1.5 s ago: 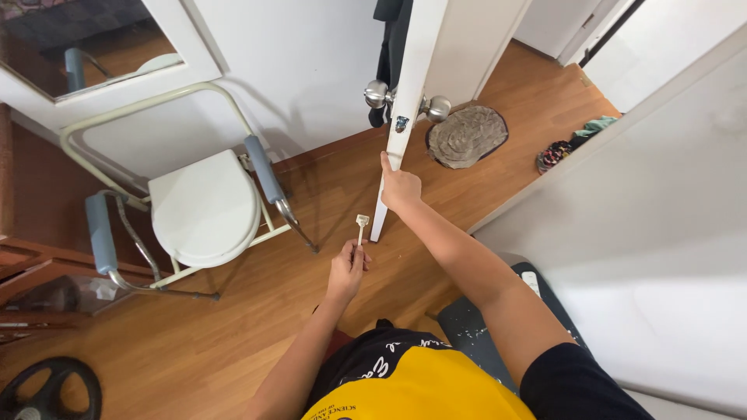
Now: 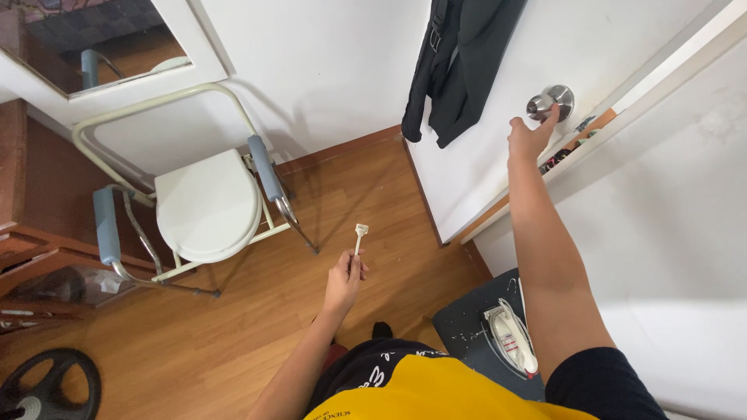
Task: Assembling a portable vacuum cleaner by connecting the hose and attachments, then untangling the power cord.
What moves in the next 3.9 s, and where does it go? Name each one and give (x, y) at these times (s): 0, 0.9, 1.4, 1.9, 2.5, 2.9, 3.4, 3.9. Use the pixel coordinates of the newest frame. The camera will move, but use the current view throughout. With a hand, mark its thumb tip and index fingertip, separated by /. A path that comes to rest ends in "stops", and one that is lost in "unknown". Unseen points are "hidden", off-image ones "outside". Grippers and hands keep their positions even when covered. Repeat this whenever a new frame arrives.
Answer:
white power cord with plug: (358, 244) (329, 233) (242, 280) (185, 340) outside outside outside outside
white door with silver knob: (525, 105) (501, 119) (501, 119) hidden hidden hidden hidden hidden
left hand: (357, 257)/(363, 252) (328, 244)/(333, 242) (281, 333)/(280, 337) (229, 348)/(239, 352) outside outside outside outside
right hand: (515, 121)/(559, 102) (327, 218)/(329, 240) (176, 221)/(183, 236) (154, 323)/(162, 332) outside outside outside outside

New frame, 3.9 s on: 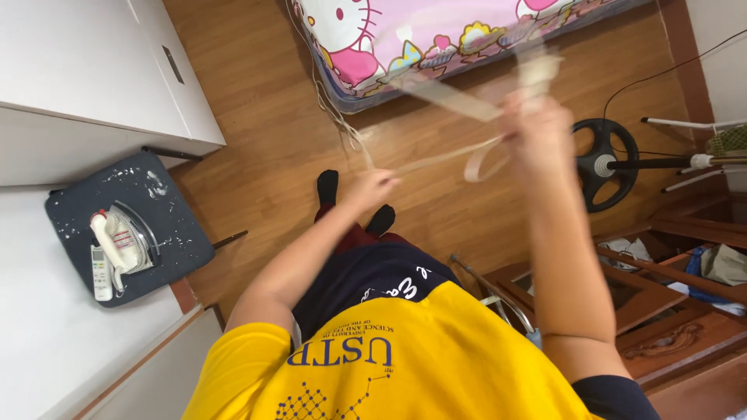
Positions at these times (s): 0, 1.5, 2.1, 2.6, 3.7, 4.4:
white power cord with plug: (473, 134) (424, 137) (449, 95) (435, 152) (342, 111) (351, 100)
left hand: (400, 182)/(397, 184) (324, 99)/(317, 112) (277, 115)/(278, 115) (182, 126)/(187, 125) (303, 79)/(311, 87) (291, 55)/(297, 59)
right hand: (508, 111)/(511, 105) (391, 166)/(384, 165) (472, 84)/(471, 78) (639, 117)/(630, 112) (319, 121)/(324, 123) (366, 108)/(369, 116)

